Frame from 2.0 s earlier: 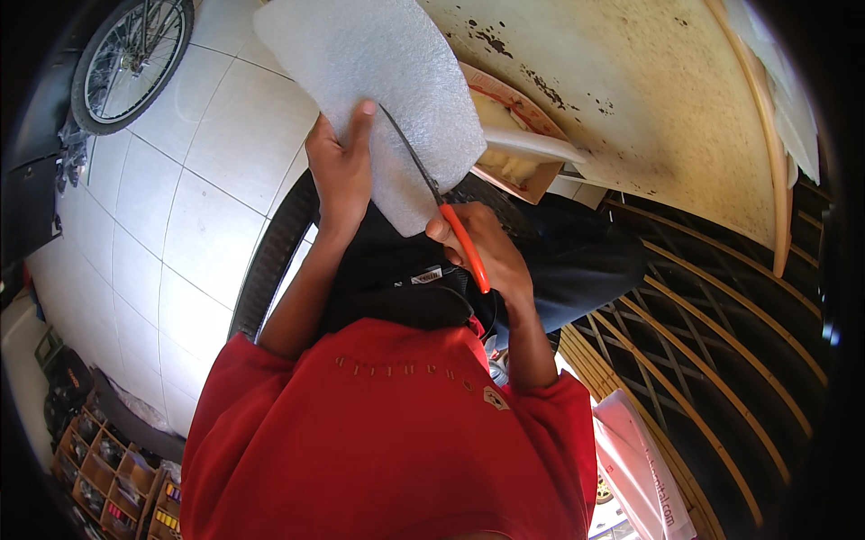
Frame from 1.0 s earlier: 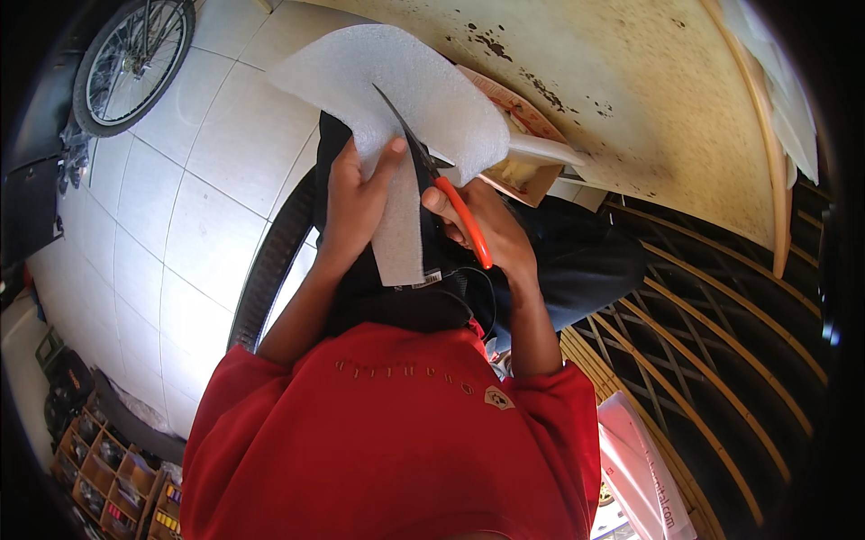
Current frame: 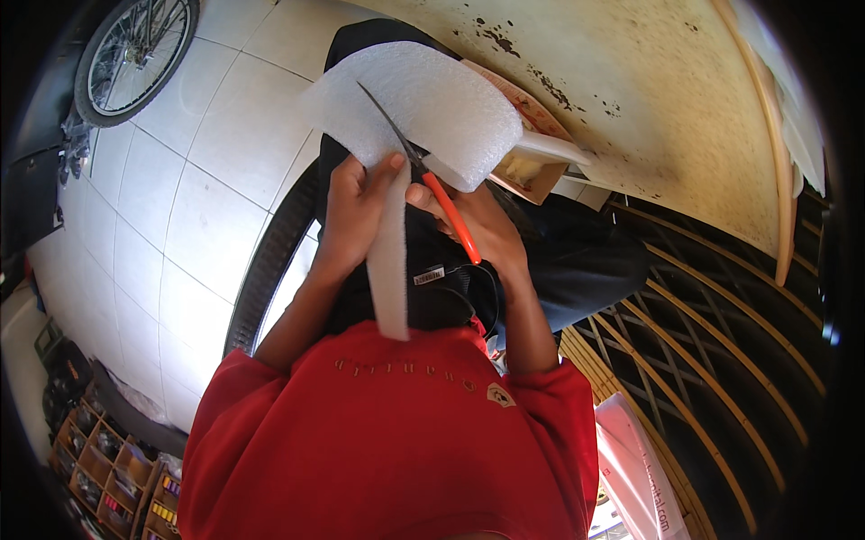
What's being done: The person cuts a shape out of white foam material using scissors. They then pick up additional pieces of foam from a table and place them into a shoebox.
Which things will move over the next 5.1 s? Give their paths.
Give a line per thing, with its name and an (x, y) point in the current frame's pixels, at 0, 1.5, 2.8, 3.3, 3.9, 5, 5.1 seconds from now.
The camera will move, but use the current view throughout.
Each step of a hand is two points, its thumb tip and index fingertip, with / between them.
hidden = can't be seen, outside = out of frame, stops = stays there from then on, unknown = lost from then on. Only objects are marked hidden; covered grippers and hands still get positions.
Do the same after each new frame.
orange-handled scissors: (426, 175) (423, 172) (547, 189) (541, 219) (556, 259) (492, 180) (483, 157)
white foam sheet: (419, 108) (458, 145) (488, 130) (488, 130) (512, 151) (408, 102) (384, 67)
white foam strip: hidden (390, 255) (470, 150) hidden hidden hidden hidden
left hand: (396, 155)/(395, 161) (374, 116)/(364, 131) (484, 175)/(457, 94) unknown
right hand: (406, 192)/(431, 191) (396, 190)/(419, 193) (528, 184)/(513, 186) (530, 213)/(510, 220) (550, 247)/(526, 250) (450, 197)/(451, 187) (433, 168)/(438, 171)

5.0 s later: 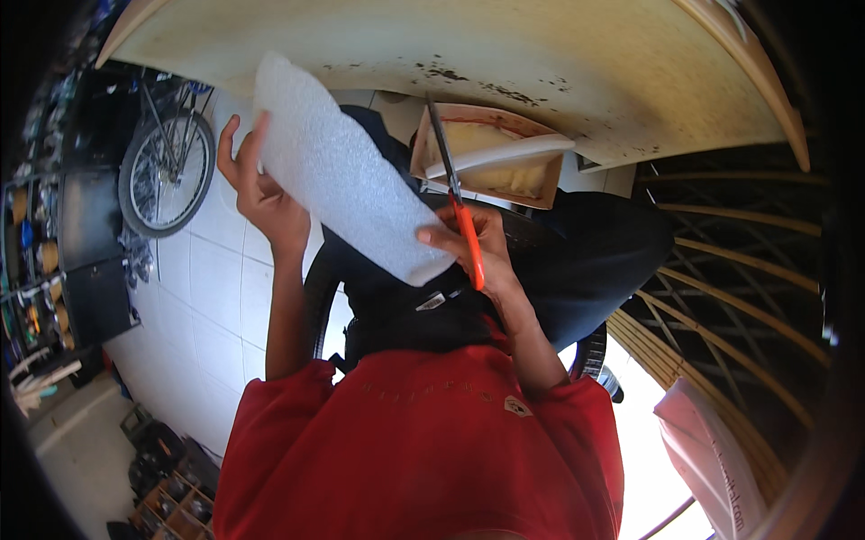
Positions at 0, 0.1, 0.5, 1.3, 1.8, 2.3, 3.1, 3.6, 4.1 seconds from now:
orange-handled scissors: (458, 204) (441, 187) (455, 213) (458, 257) (454, 257) (448, 257) (444, 251) (436, 248) (423, 241)
white foam sheet: (345, 173) (329, 151) (309, 166) (322, 160) (322, 163) (337, 169) (367, 189) (372, 197) (372, 227)
left hand: (312, 155)/(286, 134) (296, 177)/(271, 157) (358, 204)/(336, 185) (374, 209)/(352, 186) (368, 207)/(364, 188) (368, 199)/(366, 190) (358, 195)/(360, 192) (381, 204)/(378, 196) (348, 204)/(350, 202)
right hand: (422, 232)/(428, 224) (399, 213)/(411, 213) (427, 227)/(446, 245) (441, 309)/(474, 289) (446, 290)/(462, 295) (428, 292)/(466, 289) (422, 273)/(462, 282) (411, 271)/(457, 275) (399, 266)/(448, 270)

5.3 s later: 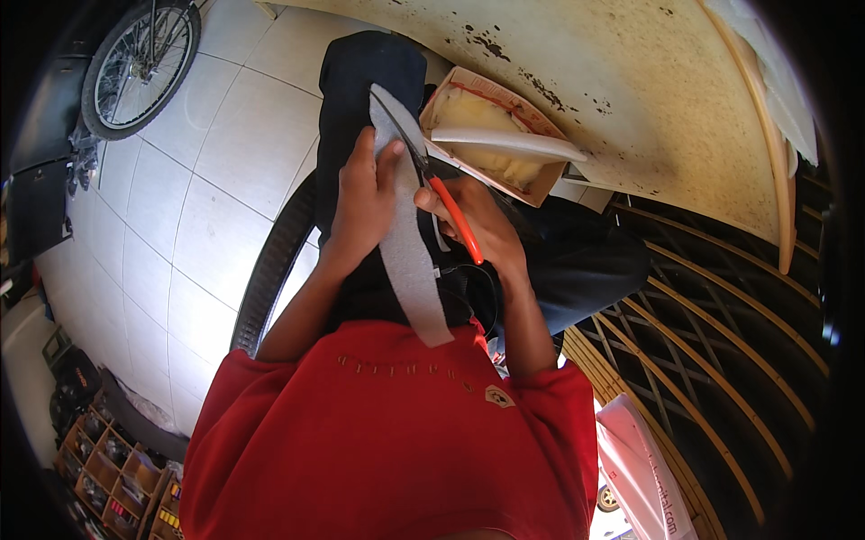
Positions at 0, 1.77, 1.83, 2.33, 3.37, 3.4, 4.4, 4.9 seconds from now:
orange-handled scissors: (432, 181) (575, 248) (573, 248) (571, 193) (662, 256) (653, 253) (621, 287) (606, 257)
white foam sheet: (404, 223) (532, 245) (536, 244) (541, 191) hidden hidden hidden hidden
folded white foam sheet: (511, 142) (511, 142) (511, 142) (511, 142) (511, 142) (511, 142) (526, 142) (536, 141)
narrow white foam strip: hidden (436, 193) (435, 192) (525, 107) hidden hidden hidden hidden
left hand: (396, 143)/(383, 145) (404, 133)/(426, 122) (402, 134)/(419, 122) (522, 131)/(540, 123) unknown
right hand: (408, 198)/(447, 226) (546, 241)/(553, 247) (543, 241)/(550, 246) (543, 207)/(567, 211) (651, 244)/(628, 243) (643, 243)/(620, 244) (628, 307)/(589, 312) (596, 254)/(579, 233)

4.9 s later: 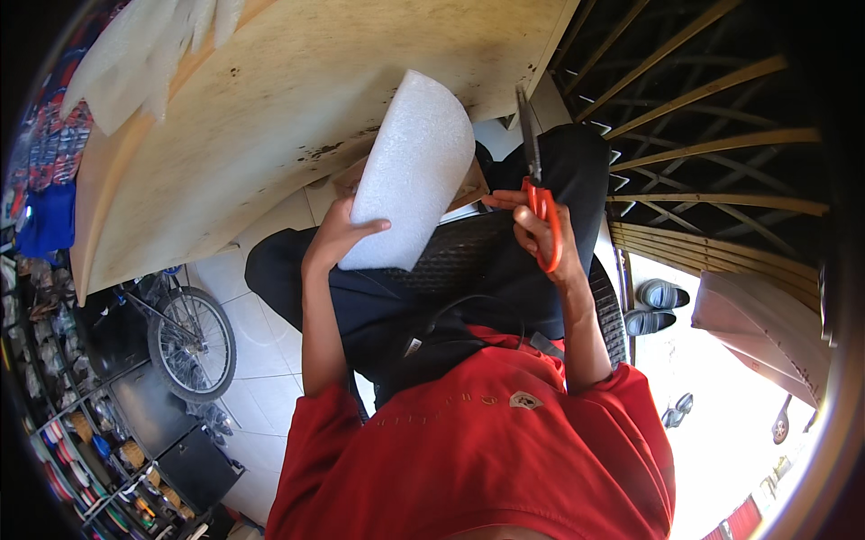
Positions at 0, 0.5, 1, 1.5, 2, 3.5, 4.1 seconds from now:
orange-handled scissors: (537, 189) (448, 227) (387, 259) (368, 257) (348, 278) (449, 320) (398, 318)
folded white foam sheet: (409, 173) (354, 239) (253, 301) (265, 295) (264, 293) (266, 315) (277, 309)
left hand: (390, 226)/(382, 206) (371, 301)/(357, 281) (291, 313)/(285, 308) (303, 306)/(286, 302) (320, 325)/(294, 296) (291, 314)/(293, 301) (315, 309)/(309, 299)
right hand: (517, 205)/(498, 199) (405, 253)/(416, 249) (367, 293)/(373, 276) (351, 283)/(363, 286) (351, 339)/(363, 304) (444, 369)/(475, 331) (395, 355)/(436, 328)

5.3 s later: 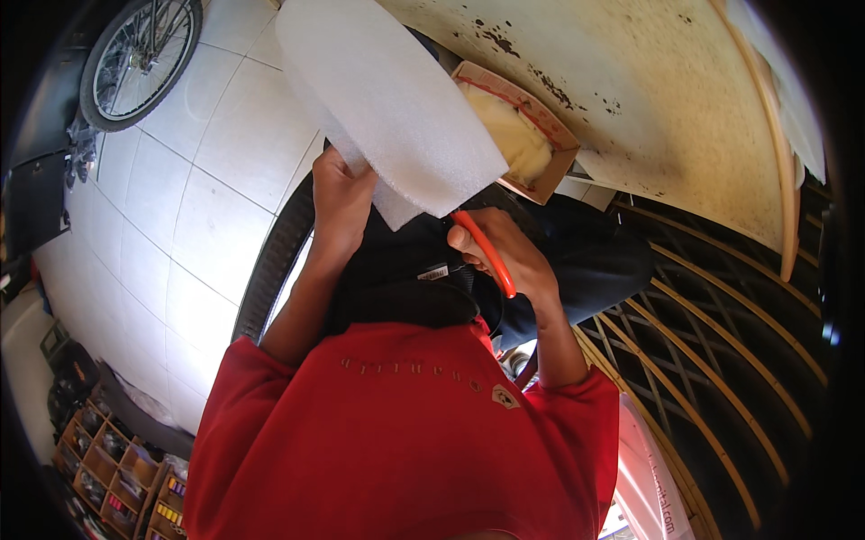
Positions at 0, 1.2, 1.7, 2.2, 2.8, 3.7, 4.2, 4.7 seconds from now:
orange-handled scissors: (462, 220) (449, 188) (450, 178) (448, 177) (425, 162) (427, 168) (424, 168) (422, 183)
folded white foam sheet: (392, 111) (395, 113) (402, 120) (424, 114) (424, 110) (429, 119) (436, 125) (428, 125)
left hand: (387, 153)/(385, 141) (392, 133)/(391, 136) (360, 114)/(359, 112) (363, 95)/(356, 96) (375, 108)/(368, 100) (384, 116)/(387, 113) (364, 86)/(365, 103) (358, 87)/(361, 103)
right hand: (442, 230)/(479, 252) (445, 194)/(462, 225) (439, 194)/(461, 192) (434, 191)/(475, 215) (409, 178)/(452, 212) (402, 190)/(434, 201) (396, 192)/(433, 207) (404, 209)/(436, 217)

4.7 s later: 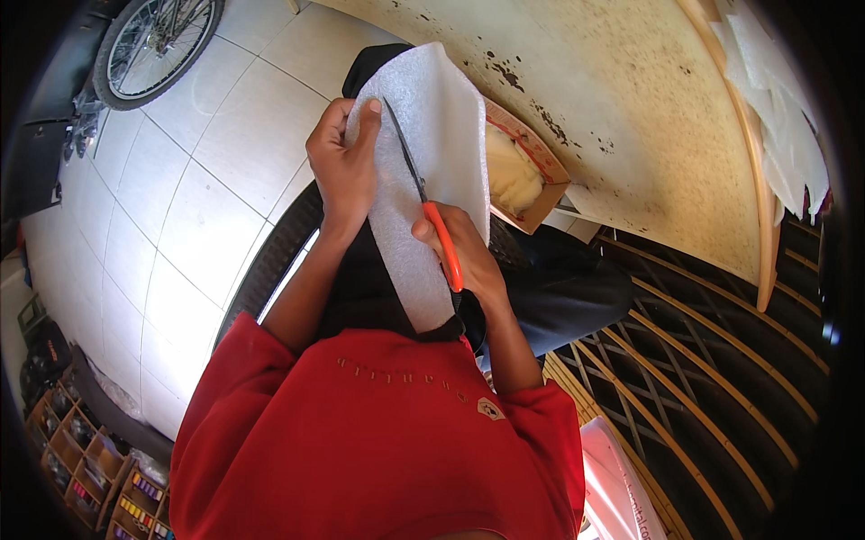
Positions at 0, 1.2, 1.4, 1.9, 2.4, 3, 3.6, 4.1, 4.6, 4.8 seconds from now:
orange-handled scissors: (426, 202) (446, 174) (448, 182) (426, 179) (529, 229) (560, 268) (568, 300) (565, 297) (531, 228) (508, 196)
folded white foam sheet: (432, 148) (459, 127) (479, 109) (479, 109) (479, 109) (479, 109) (484, 118) (502, 125) (429, 135) (424, 106)
white foam strip: hidden (396, 256) (393, 254) (364, 272) (485, 220) hidden hidden hidden hidden hidden
left hand: (378, 104)/(378, 119) (388, 123)/(385, 119) (382, 122)/(378, 116) (392, 162)/(379, 147) (474, 204)/(468, 166) unknown
right hand: (410, 225)/(433, 237) (431, 189)/(460, 213) (434, 199)/(462, 214) (409, 205)/(432, 220) (482, 227)/(493, 228) (548, 260)/(527, 263) (558, 298)/(537, 294) (551, 292)/(539, 280) (478, 232)/(494, 223) (459, 194)/(474, 194)

